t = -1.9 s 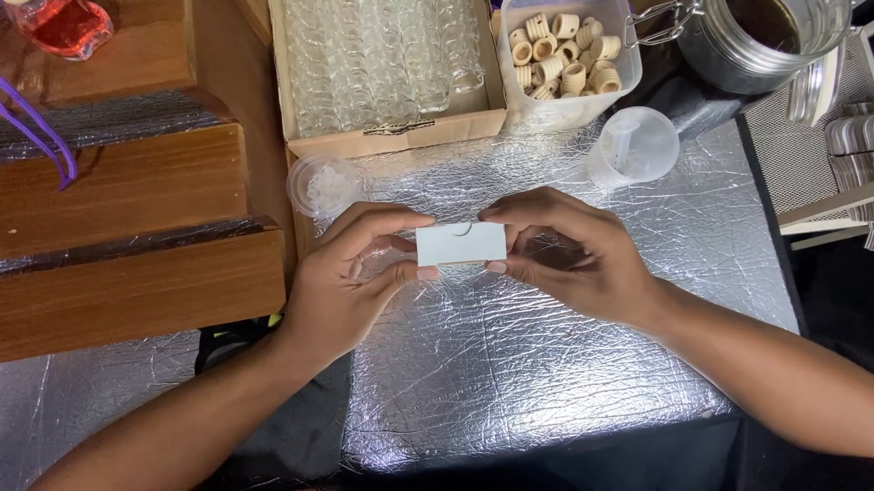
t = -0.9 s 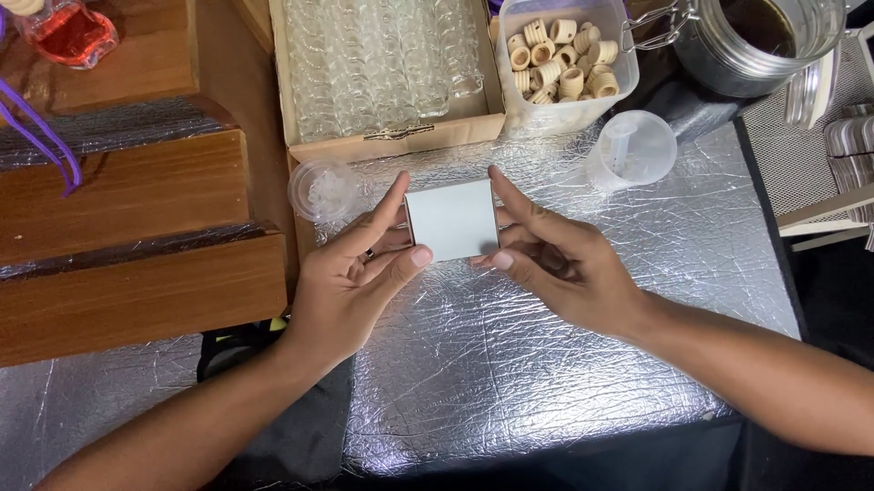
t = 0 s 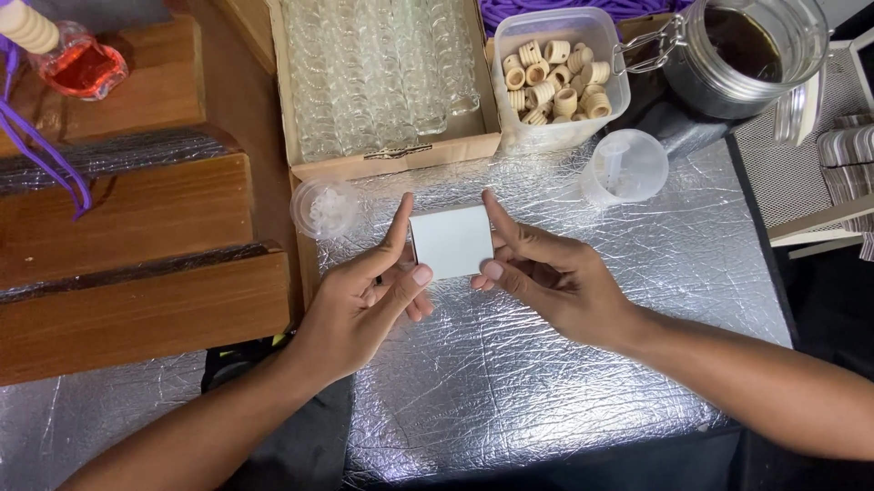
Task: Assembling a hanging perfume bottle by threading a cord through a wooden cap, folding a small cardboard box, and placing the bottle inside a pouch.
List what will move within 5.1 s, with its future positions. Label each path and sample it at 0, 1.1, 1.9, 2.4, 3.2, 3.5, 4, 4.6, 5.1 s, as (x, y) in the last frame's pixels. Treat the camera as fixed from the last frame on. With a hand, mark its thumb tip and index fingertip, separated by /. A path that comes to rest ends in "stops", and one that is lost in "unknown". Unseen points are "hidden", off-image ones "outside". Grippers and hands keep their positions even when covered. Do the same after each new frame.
small white cardboard box: (452, 243) (452, 238) (476, 253) (573, 315) outside (831, 149) (782, 98) (786, 93) (786, 92)
left hand: (425, 280)/(409, 198) (423, 261)/(411, 238) (428, 285)/(439, 262) (482, 354)/(498, 313) (732, 313)/(780, 289) (742, 293)/(799, 280) (755, 287)/(800, 276) stops
right hand: (492, 276)/(491, 196) (464, 290)/(478, 205) (466, 306)/(495, 261) (550, 366)/(550, 307) outside (812, 165)/(872, 141) (763, 115)/(813, 90) (769, 103)/(810, 87) (773, 99)/(810, 87)

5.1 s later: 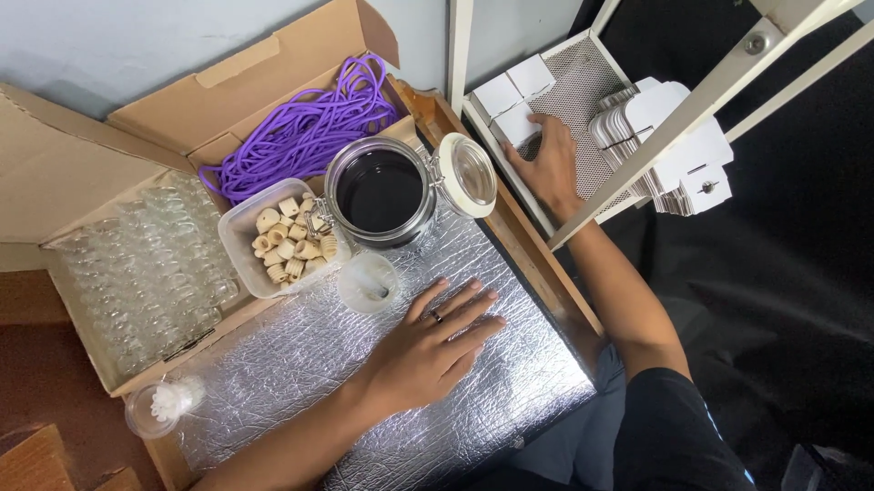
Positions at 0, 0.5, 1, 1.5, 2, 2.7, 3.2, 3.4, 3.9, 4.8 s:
small clear glass bottle: hidden hidden hidden hidden hidden (96, 447) (208, 454) (212, 450) (225, 413) (217, 436)
left hand: (479, 348)/(503, 324) (468, 348)/(489, 334) (449, 358)/(461, 351) (257, 477)/(274, 457) (234, 483)/(250, 479) (212, 460)/(203, 441) (208, 456)/(213, 436) (196, 457)/(195, 437) outside outside
right hand: (501, 143)/(529, 118) (569, 181)/(578, 167) (495, 379)/(492, 376) (314, 446)/(309, 433) (99, 395)/(88, 385) (102, 436)/(83, 429) (209, 462)/(182, 450) (239, 468)/(189, 436) (238, 425)/(205, 393) (228, 449)/(200, 414)

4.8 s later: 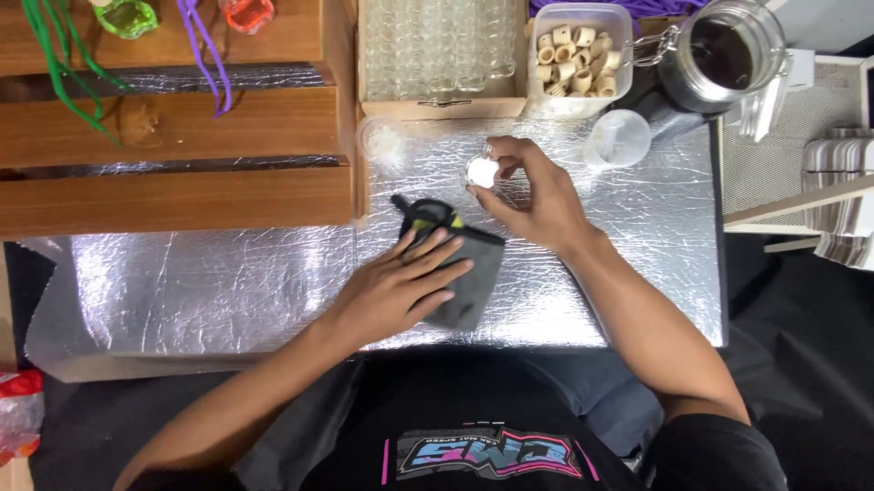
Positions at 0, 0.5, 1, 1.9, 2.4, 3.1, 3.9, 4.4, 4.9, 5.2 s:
small clear glass bottle: (482, 172) (510, 131) (497, 142) (488, 145) (485, 148) (478, 153) (481, 158) (473, 161) (480, 158) (476, 165)
grey cloth pouch with black trim: (453, 267) (495, 187) (483, 184) (486, 185) (488, 185) (488, 187) stops
left hand: (451, 295)/(474, 264) (503, 208)/(509, 169) (464, 166)/(455, 139) (463, 167)/(462, 139) (475, 183)/(491, 165) (471, 184)/(481, 166) (461, 171)/(478, 161) (473, 182)/(484, 172) (470, 195)/(481, 169) (471, 197)/(480, 177)
right hand: (475, 189)/(491, 144) (498, 151)/(529, 103) (494, 155)/(503, 110) (491, 155)/(485, 122) (494, 155)/(478, 140) (496, 156)/(479, 147) (500, 157)/(478, 144) (504, 159)/(481, 146) (490, 168)/(492, 151) (497, 170)/(485, 161)

